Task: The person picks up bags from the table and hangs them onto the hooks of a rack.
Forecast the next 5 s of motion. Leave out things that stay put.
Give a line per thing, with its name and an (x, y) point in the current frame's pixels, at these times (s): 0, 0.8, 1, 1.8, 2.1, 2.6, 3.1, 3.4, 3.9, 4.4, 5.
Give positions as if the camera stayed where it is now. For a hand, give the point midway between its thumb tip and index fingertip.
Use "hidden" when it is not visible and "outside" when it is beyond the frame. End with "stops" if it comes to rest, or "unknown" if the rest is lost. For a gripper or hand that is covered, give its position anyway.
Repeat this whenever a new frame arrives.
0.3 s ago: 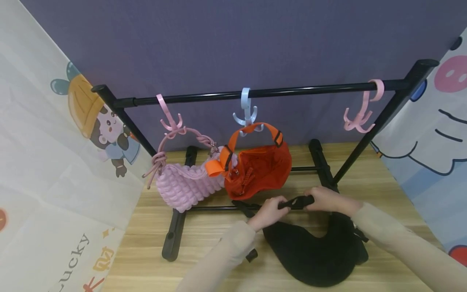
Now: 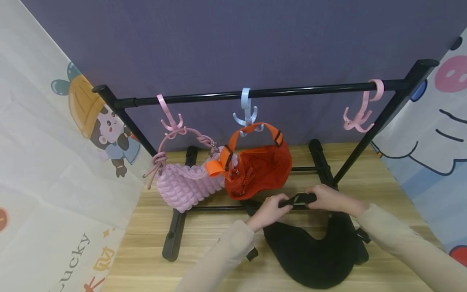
black crescent shoulder bag: (315, 259) (319, 255) (320, 251) (318, 224) (319, 216) (325, 213) (332, 201) (336, 199) (340, 189) (343, 187) (342, 181)
left hand: (295, 206) (308, 203) (310, 202) (317, 198) (320, 193) (324, 184) (329, 167) (332, 149) (338, 128) (342, 115) (339, 115)
right hand: (310, 204) (321, 197) (325, 195) (337, 181) (344, 175) (353, 166) (366, 152) (375, 143) (382, 128) (391, 119) (386, 118)

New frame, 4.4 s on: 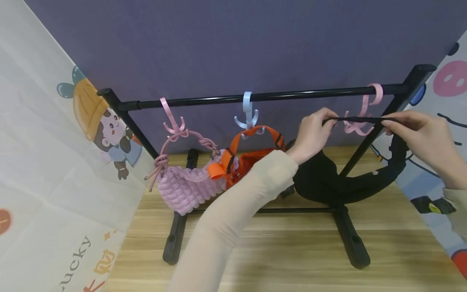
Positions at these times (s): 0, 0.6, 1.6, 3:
black crescent shoulder bag: (343, 189) (342, 184) (337, 187) (329, 191)
left hand: (342, 118) (339, 118) (335, 130) (322, 142)
right hand: (391, 122) (386, 121) (382, 127) (362, 134)

